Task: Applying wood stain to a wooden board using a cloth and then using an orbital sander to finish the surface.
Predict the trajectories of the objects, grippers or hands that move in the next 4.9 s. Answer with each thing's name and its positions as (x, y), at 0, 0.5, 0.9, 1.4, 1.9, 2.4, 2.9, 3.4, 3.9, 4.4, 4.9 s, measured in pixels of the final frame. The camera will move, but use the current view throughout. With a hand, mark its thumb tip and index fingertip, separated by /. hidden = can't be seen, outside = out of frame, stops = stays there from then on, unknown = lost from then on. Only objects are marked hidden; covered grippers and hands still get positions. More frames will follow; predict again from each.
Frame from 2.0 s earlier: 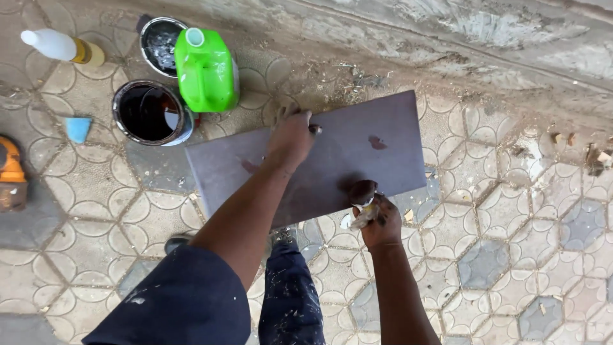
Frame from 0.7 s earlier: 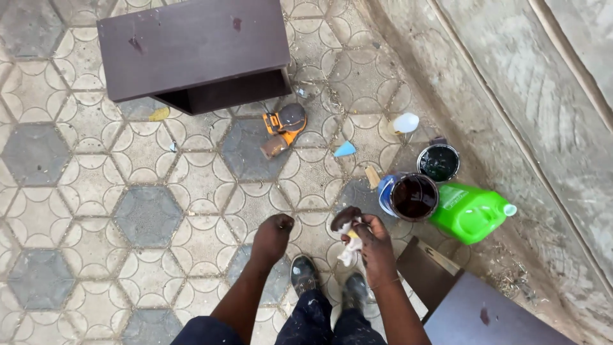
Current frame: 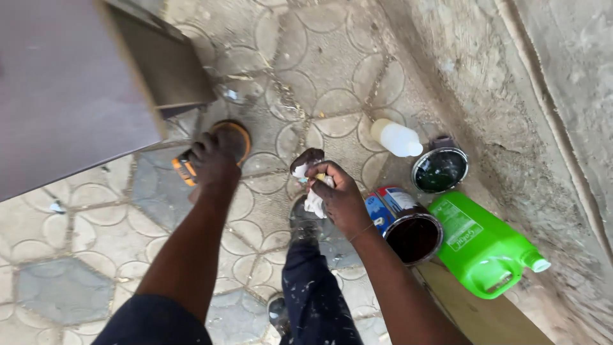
stain-soaked white cloth pad: (310, 178) (363, 126) (329, 150) (273, 251) (385, 280) (400, 223) (393, 225) (398, 238) (370, 289) (370, 322) (375, 337)
orange and grey orbital sander: (216, 153) (324, 93) (324, 110) stops
dark brown wooden cabinet: (77, 91) (77, 91) (77, 91) outside (187, 280) (291, 297) (291, 297) (291, 297) (266, 299) (275, 294) (271, 295)
left hand: (228, 161)/(217, 135) (346, 111)/(324, 73) (182, 164)/(171, 146) (96, 230)/(82, 250) (289, 332)/(277, 307) (342, 327)/(339, 331) (373, 324)/(370, 303) outside (333, 266)/(318, 307) (334, 275)/(333, 316) (347, 273)/(328, 316)
right hand: (310, 181)/(309, 173) (365, 128)/(364, 122) (330, 149)/(329, 144) (277, 253)/(276, 247) (396, 279)/(399, 277) (401, 220)/(402, 220) (395, 222)/(396, 220) (399, 226)/(402, 231) (374, 287)/(368, 267) (368, 314)/(364, 320) (373, 337)/(367, 325)

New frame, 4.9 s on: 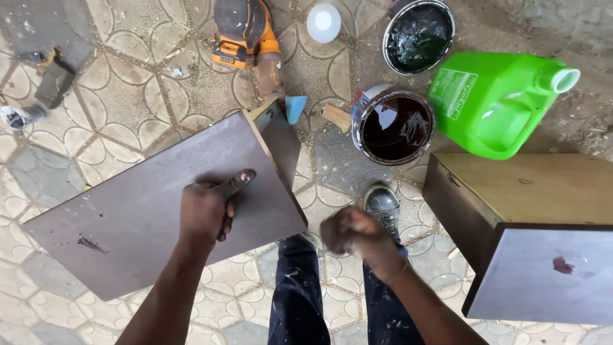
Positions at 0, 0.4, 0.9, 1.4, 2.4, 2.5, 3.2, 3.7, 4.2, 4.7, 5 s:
stain-soaked white cloth pad: (337, 233) (323, 183) (326, 205) (305, 212) (325, 242) (368, 197) (393, 120) (392, 135) (389, 137) (343, 170) (282, 152)
dark brown wooden cabinet: (174, 206) (171, 206) (166, 204) (154, 204) (156, 216) (161, 210) (195, 199) (195, 199) (195, 199) (169, 201) (164, 202)
left hand: (251, 171)/(235, 212) (251, 169)/(235, 211) (243, 173)/(234, 211) (228, 179)/(226, 209) (221, 174)/(228, 214) (228, 169)/(230, 214) (370, 232)/(370, 229) (369, 233)/(374, 233) (248, 156)/(251, 196) (230, 128)/(227, 187) (242, 143)/(229, 186)
right hand: (333, 233)/(328, 224) (332, 183)/(328, 164) (319, 203)/(314, 199) (305, 207)/(306, 206) (319, 241)/(321, 232) (365, 185)/(367, 187) (396, 122)/(396, 118) (392, 125)/(391, 125) (391, 124)/(391, 129) (342, 165)/(341, 152) (271, 143)/(278, 150)

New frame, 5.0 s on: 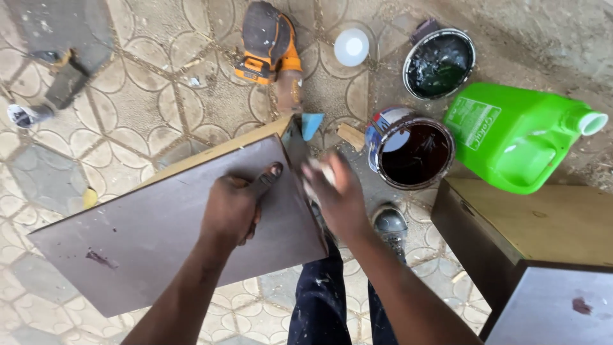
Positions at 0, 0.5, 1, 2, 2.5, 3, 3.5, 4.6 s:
stain-soaked white cloth pad: (314, 180) (301, 165) (323, 212) (300, 210) (298, 128) (334, 214) (339, 275) (333, 241)
dark brown wooden cabinet: (187, 225) (184, 222) (183, 223) (181, 227) (184, 225) (179, 225) (169, 231) (160, 248)
left hand: (275, 169)/(260, 215) (264, 160)/(256, 213) (265, 158)/(258, 212) (248, 156)/(256, 198) (254, 152)/(251, 207) (249, 152)/(256, 207) (247, 158)/(254, 214) (244, 166)/(258, 206)
right hand: (305, 171)/(309, 177) (298, 152)/(296, 149) (315, 211)/(321, 215) (298, 211)/(299, 202) (298, 116)/(288, 113) (331, 211)/(328, 201) (339, 278)/(341, 273) (334, 239)/(336, 237)

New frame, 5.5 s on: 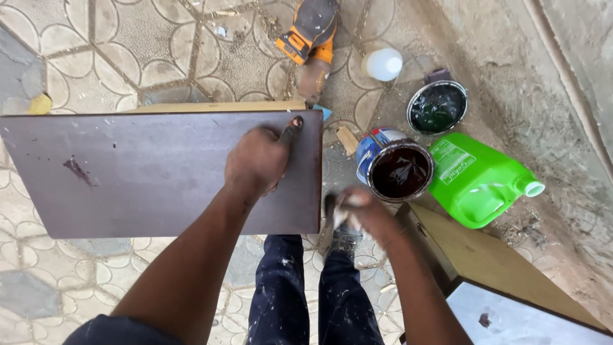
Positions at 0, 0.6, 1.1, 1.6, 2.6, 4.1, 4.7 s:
stain-soaked white cloth pad: (339, 211) (329, 247) (326, 268) (333, 226) (357, 205) (348, 216) (362, 197)
left hand: (293, 119)/(286, 165) (295, 117)/(283, 170) (290, 129)/(287, 169) (293, 136)/(288, 170) (295, 141)/(289, 172) (283, 151)/(275, 169) (269, 84)/(273, 91)
right hand: (339, 210)/(339, 197) (325, 240)/(329, 239) (320, 268)/(322, 258) (325, 212)/(324, 212) (360, 198)/(359, 189) (350, 204)/(355, 201) (369, 183)/(367, 182)

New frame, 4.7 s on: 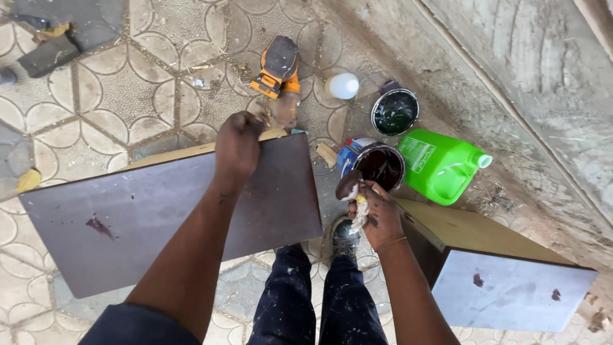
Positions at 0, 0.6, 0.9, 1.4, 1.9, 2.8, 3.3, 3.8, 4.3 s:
stain-soaked white cloth pad: (354, 196) (368, 184) (368, 178) (384, 159) (392, 118) (386, 119) stops
dark folded sandpaper: (388, 86) (388, 86) (388, 86) (388, 86) (388, 86) (389, 69) (339, 197) (257, 287) (172, 343)
left hand: (260, 122)/(264, 127) (274, 137)/(278, 134) (258, 124)/(262, 123) (346, 196)/(346, 169) (405, 172)/(390, 148) (395, 166)/(377, 152) (335, 215)/(326, 201) (261, 294)/(248, 287) outside/(167, 314)
right hand: (357, 186)/(355, 185) (376, 176)/(368, 180) (377, 168)/(369, 175) (394, 153)/(384, 155) (390, 124)/(395, 118) (396, 75)/(389, 71) (344, 187)/(346, 166) (263, 269)/(262, 255) (177, 329)/(178, 299)

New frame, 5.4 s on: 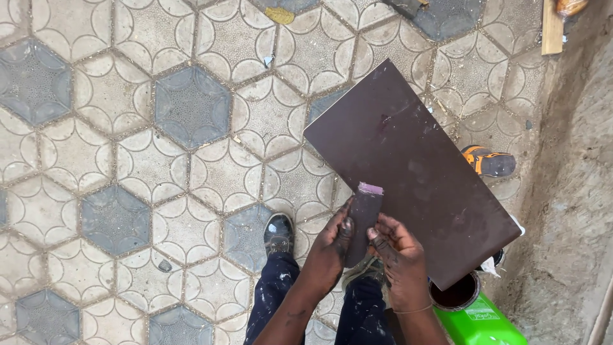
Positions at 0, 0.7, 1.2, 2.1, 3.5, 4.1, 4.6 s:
dark folded sandpaper: (361, 225) (363, 229) (352, 227) (359, 237) (392, 159) (392, 97) (410, 158)
left hand: (353, 219)/(356, 199) (344, 218)/(341, 201) (344, 224)/(331, 216) (356, 224)/(354, 213) (349, 123)/(333, 92) (348, 125)/(332, 95) (353, 129)/(329, 96)
right hand: (371, 233)/(376, 215) (377, 229)/(393, 227) (375, 223)/(376, 219) (364, 226)/(366, 217) (368, 181)/(370, 148) (354, 107)/(374, 80) (365, 164)/(381, 143)

